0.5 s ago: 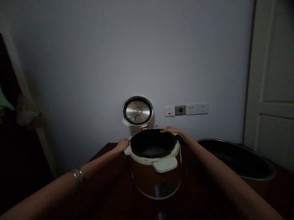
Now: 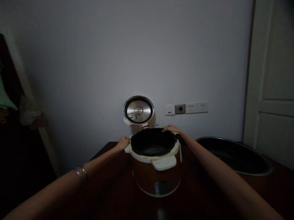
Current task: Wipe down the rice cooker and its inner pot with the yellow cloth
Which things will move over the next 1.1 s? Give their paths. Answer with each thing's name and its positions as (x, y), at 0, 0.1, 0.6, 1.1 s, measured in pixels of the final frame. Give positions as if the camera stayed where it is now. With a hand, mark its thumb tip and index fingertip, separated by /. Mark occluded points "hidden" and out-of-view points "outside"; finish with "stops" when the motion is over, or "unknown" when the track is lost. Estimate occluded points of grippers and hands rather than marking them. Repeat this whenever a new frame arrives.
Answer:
yellow cloth: (175, 134) (176, 134) (177, 135) (165, 121)
right hand: (163, 132)/(164, 133) (163, 132)/(164, 133) (162, 126)/(166, 131) (158, 113)/(157, 116)

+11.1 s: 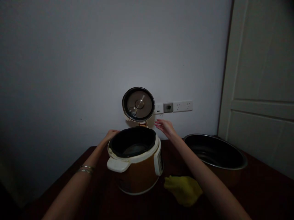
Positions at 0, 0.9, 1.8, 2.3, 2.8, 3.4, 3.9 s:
right hand: (159, 123)/(157, 121) (143, 120)/(138, 121) (150, 123)/(147, 119) (149, 126)/(144, 121) (148, 126)/(145, 120) (149, 125)/(149, 122) (149, 121)/(150, 122)

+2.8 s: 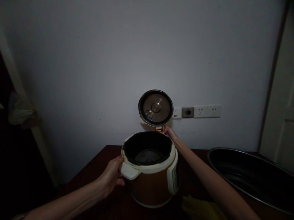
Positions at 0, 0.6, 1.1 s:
left hand: (127, 158)/(131, 160) (124, 154)/(128, 158) (124, 151)/(126, 154)
right hand: (164, 132)/(160, 125) (165, 131)/(165, 127) (165, 126)/(166, 127)

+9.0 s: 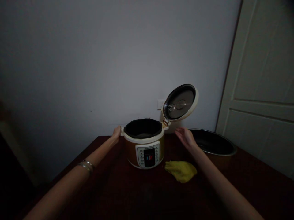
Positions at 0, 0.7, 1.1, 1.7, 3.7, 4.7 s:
orange and white rice cooker: (145, 144) (145, 144) (145, 143) (145, 143) (150, 142) (151, 142)
yellow cloth: (182, 170) (182, 170) (182, 170) (182, 170) (182, 170) (175, 171)
left hand: (120, 128)/(124, 129) (121, 128)/(125, 126) (122, 128)/(126, 126) (122, 128)/(126, 125) (129, 127)/(132, 125) (129, 125)/(131, 126)
right hand: (181, 128)/(180, 126) (169, 123)/(168, 119) (169, 124)/(169, 120) (167, 128)/(167, 130) (170, 126)/(172, 129) (171, 166)/(170, 160)

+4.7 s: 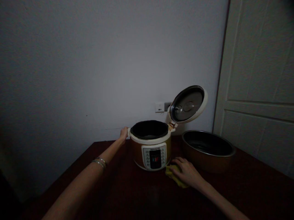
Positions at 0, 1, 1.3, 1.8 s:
yellow cloth: (177, 175) (152, 174) (156, 152) (172, 186)
right hand: (172, 169)/(171, 163) (147, 179)/(143, 176) (158, 158)/(150, 153) (169, 182)/(165, 175)

